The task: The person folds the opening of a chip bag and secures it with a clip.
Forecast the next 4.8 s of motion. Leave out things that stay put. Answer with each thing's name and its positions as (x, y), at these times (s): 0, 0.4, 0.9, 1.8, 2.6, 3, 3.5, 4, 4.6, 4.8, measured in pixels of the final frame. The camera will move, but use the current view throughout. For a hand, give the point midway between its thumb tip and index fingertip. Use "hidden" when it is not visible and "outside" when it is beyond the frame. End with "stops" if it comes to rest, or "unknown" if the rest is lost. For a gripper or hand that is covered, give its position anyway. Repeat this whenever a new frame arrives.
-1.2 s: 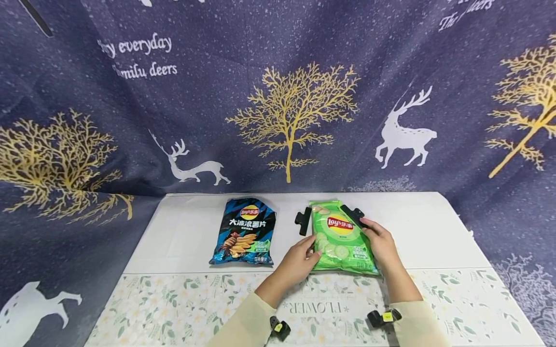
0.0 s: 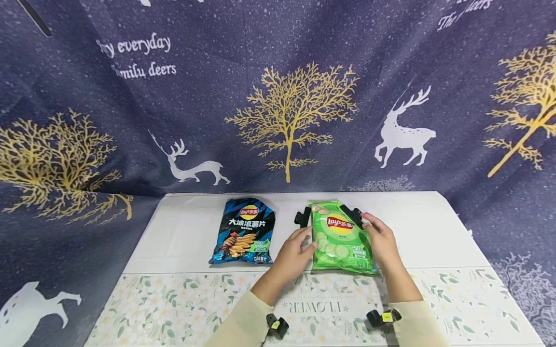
left hand: (313, 234) (312, 231) (308, 225) (289, 221) (272, 221) (260, 218) (246, 217) (233, 217) (221, 218) (219, 220)
right hand: (364, 219) (362, 215) (355, 215) (337, 217) (314, 225) (305, 228) (295, 230) (285, 233) (278, 235) (276, 235)

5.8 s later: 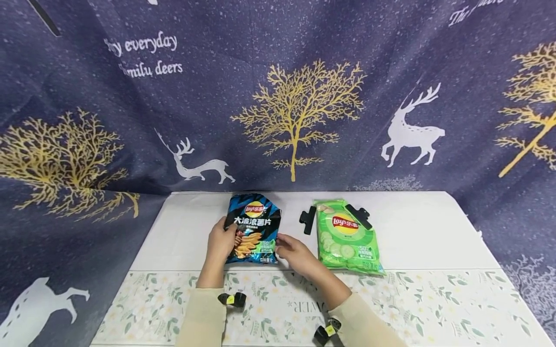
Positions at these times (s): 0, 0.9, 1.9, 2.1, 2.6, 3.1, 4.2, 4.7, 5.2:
blue and black chip bag: (253, 229) (254, 226) (260, 227) (262, 227) stops
left hand: (228, 220) (226, 215) (233, 210) (234, 209) (229, 207) (226, 200) (258, 198) stops
right hand: (275, 242) (278, 236) (286, 236) (289, 235) (294, 231) stops

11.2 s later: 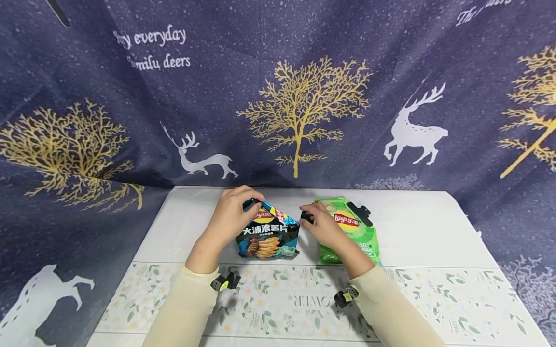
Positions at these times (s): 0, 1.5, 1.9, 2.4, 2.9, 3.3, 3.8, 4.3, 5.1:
black bag clip: (308, 216) (309, 212) (308, 211) (306, 211) (301, 216) (302, 216) (299, 216) (295, 213) (288, 209)
right hand: (299, 215) (299, 223) (299, 227) (301, 222) (300, 218) (299, 217) (301, 210) (298, 207) (294, 205)

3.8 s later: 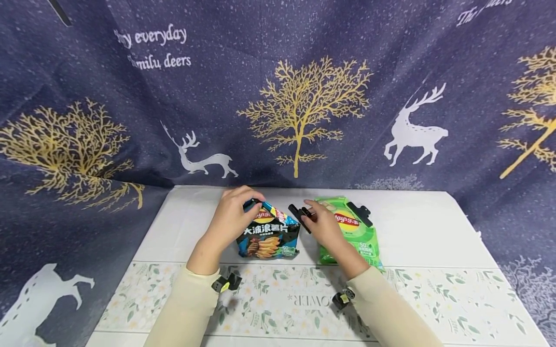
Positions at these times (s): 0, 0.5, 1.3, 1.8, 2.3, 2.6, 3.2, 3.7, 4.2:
black bag clip: (300, 216) (295, 213) (289, 208) (287, 207) (284, 210) stops
right hand: (302, 210) (298, 207) (294, 205) (294, 206) (290, 209) stops

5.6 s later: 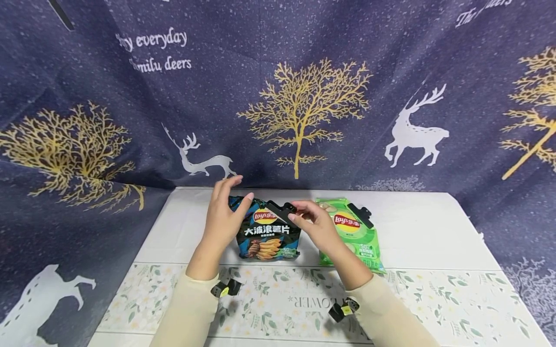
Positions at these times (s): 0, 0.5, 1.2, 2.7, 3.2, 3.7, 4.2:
black bag clip: (282, 212) (282, 211) (284, 209) (285, 201) (286, 201) (288, 204) (287, 209)
left hand: (246, 186) (230, 188) (238, 198) (244, 205) (245, 208) (250, 213) (253, 219)
right hand: (289, 211) (289, 210) (291, 216) (298, 223) (298, 223) (297, 228) (293, 234)

